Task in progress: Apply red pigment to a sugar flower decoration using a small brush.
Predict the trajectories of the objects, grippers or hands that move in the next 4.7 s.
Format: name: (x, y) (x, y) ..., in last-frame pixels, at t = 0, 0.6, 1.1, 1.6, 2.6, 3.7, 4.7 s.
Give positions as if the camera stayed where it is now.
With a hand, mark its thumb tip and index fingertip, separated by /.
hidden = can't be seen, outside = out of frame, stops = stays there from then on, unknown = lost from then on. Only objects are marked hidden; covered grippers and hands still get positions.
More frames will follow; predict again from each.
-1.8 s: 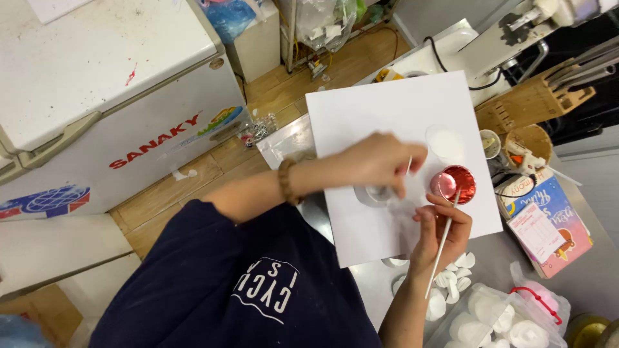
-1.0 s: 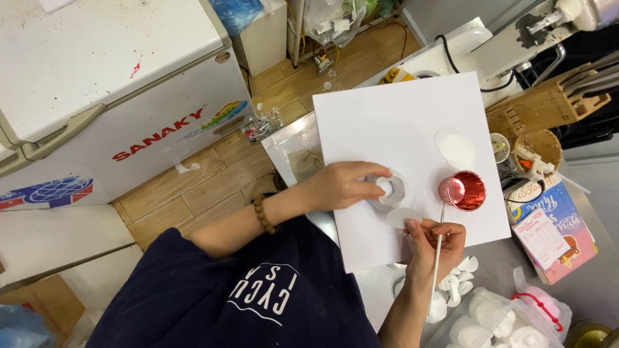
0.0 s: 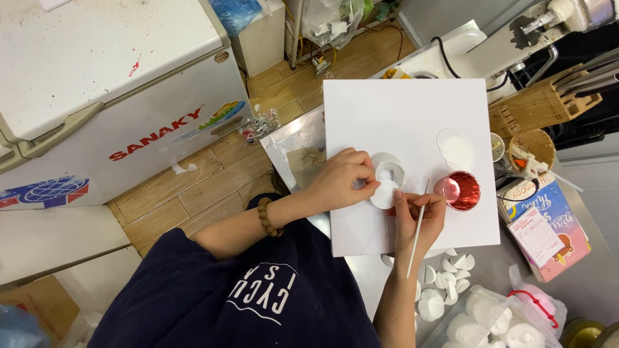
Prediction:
thin white paintbrush: (418, 229) (414, 224) (409, 222) (411, 221) (480, 232) (443, 218) (509, 218)
white sugar flower: (387, 173) (387, 173) (388, 174) (388, 178) (389, 182) (388, 184) (381, 188)
left hand: (376, 187)/(365, 188) (376, 187)/(365, 188) (384, 192)/(378, 184) (380, 192)/(376, 186) (384, 205)/(372, 197) (380, 212)/(374, 197) (405, 179)/(404, 164)
right hand: (399, 193)/(418, 202) (399, 187)/(415, 199) (393, 192)/(411, 197) (398, 195)/(406, 200) (466, 215)/(453, 214) (415, 200)/(406, 204) (488, 200)/(485, 207)

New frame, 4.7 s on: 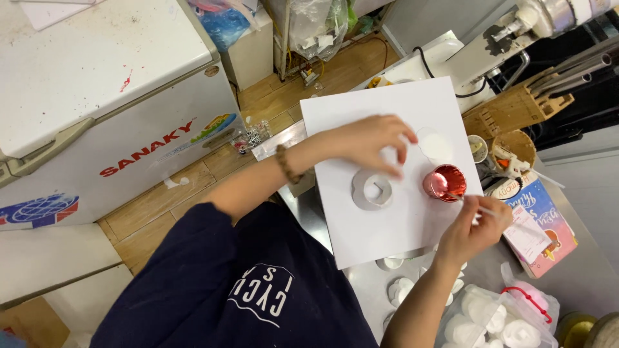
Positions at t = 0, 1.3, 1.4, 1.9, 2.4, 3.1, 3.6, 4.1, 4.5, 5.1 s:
thin white paintbrush: (495, 214) (454, 241) (438, 245) (400, 265) (407, 250) (406, 248) (399, 247) (408, 245) (443, 255) (471, 255)
white sugar flower: (372, 189) (378, 191) (378, 194) (380, 198) (380, 198) (380, 198) (384, 198) (387, 201) (385, 196) (384, 195)
round white petal: hidden (420, 214) (403, 216) (368, 225) (374, 213) (373, 214) (373, 216) hidden hidden hidden
left hand: (395, 180)/(393, 165) (370, 214)/(371, 204) (368, 208)/(367, 203) (362, 217)/(354, 214) (374, 203)/(360, 200) (371, 205)/(357, 202) (375, 214)/(370, 208) (377, 220)/(370, 214) (378, 216)/(371, 211) (381, 217)/(372, 210)
right hand: (475, 197)/(473, 204) (429, 213)/(459, 227) (415, 218)/(448, 228) (377, 234)/(408, 245) (387, 218)/(415, 232) (385, 217)/(413, 229) (384, 218)/(402, 230) (399, 223)/(406, 220) (423, 225)/(409, 219) (451, 226)/(432, 223)

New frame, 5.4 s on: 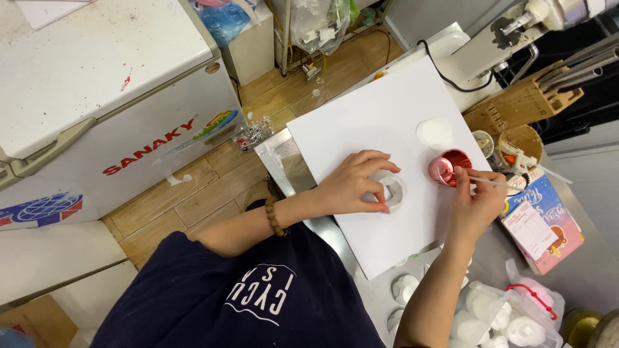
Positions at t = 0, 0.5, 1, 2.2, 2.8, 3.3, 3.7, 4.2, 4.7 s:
thin white paintbrush: (486, 181) (441, 233) (436, 224) (490, 184) (412, 210) (419, 248) (416, 248) (415, 238) (416, 237)
round white petal: hidden hidden hidden hidden (422, 125) (383, 202) (386, 210) (384, 206) (384, 205)
left hand: (385, 215)/(373, 204) (382, 213)/(374, 202) (383, 210)/(372, 202) (428, 141)/(437, 113) (432, 127)/(431, 112) (392, 195)/(391, 191) (381, 201)/(381, 195) (380, 198)/(374, 190) (379, 198)/(383, 186)
right hand: (465, 167)/(469, 173) (414, 211)/(402, 209) (407, 206)/(397, 205) (457, 168)/(461, 168) (380, 212)/(402, 181) (402, 217)/(418, 220) (396, 214)/(423, 221) (399, 207)/(422, 215) (402, 205)/(425, 214)

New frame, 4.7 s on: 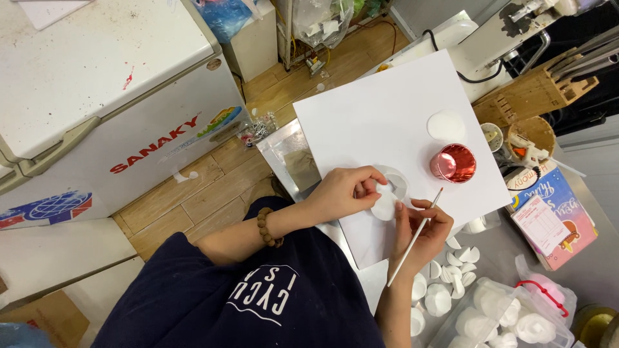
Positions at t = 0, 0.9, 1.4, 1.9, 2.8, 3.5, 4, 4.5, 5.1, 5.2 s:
thin white paintbrush: (416, 237) (412, 235) (405, 234) (422, 238) (436, 229) (498, 214) (457, 218) (451, 214) (458, 205) (458, 190)
shiny red cup: (454, 163) (454, 163) (454, 163) (454, 163) (454, 163) (454, 163) (454, 163) (454, 163) (448, 175) (449, 173)
left hand: (378, 198)/(382, 185) (376, 198)/(381, 190) (378, 198)/(381, 194) (382, 203)/(378, 197) (379, 205)/(376, 197) (379, 204)/(382, 201) (385, 208)/(378, 199) (383, 205)/(376, 199) (425, 157)/(419, 147) (446, 142)/(444, 127)
right hand: (401, 205)/(425, 214) (396, 202)/(419, 207) (391, 202)/(405, 210) (411, 201)/(421, 196) (402, 203)/(397, 197) (467, 187)/(460, 188) (435, 207)/(425, 209) (428, 205)/(418, 209) (437, 188)/(468, 175) (432, 182)/(468, 168)

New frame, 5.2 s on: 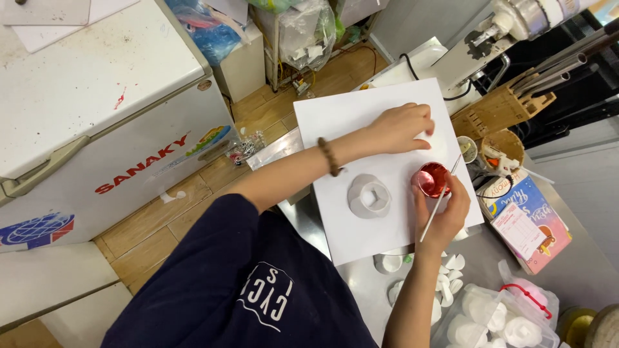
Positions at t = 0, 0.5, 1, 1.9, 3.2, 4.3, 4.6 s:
thin white paintbrush: (441, 197) (453, 211) (452, 230) (421, 231) (404, 230) (463, 226) (483, 195)
shiny red cup: (431, 180) (450, 179) stops
round white petal: hidden (416, 142) (420, 192) (375, 216) (366, 216) hidden hidden
left hand: (428, 153)/(426, 139) (415, 143)/(416, 126) (421, 186)/(431, 180) (369, 204)/(363, 198) (371, 213)/(367, 201) (366, 213)/(364, 211) (365, 212)/(362, 211)
right hand: (417, 191)/(449, 177) (434, 196)/(461, 188) (438, 203)/(448, 207) (390, 216)/(416, 220) (382, 214)/(396, 224) (462, 212)/(449, 191) (478, 183)/(470, 188)

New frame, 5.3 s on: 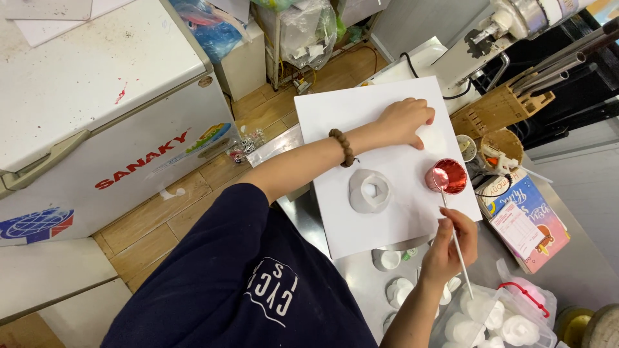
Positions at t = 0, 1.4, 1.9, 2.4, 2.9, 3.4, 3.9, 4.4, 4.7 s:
thin white paintbrush: (456, 240) (443, 244) (431, 242) (432, 245) (442, 250) (440, 245) (404, 226) (400, 220) (398, 219)
round white petal: hidden hidden (392, 155) (392, 155) (392, 155) (392, 153) (364, 203) (360, 200) (360, 200)
left hand: (420, 148)/(425, 123) (374, 210)/(374, 199) (369, 217)/(365, 210) (369, 218)/(364, 209) (365, 192)/(371, 185) (391, 157)/(390, 140) (358, 196)/(355, 193) (355, 195)/(346, 182) (355, 198)/(356, 188)
right hand: (448, 217)/(449, 213) (424, 220)/(424, 209) (414, 225)/(402, 221) (418, 229)/(406, 225) (429, 235)/(416, 227) (421, 222)/(414, 217) (382, 205)/(396, 211) (375, 199)/(398, 207) (373, 198)/(395, 206)

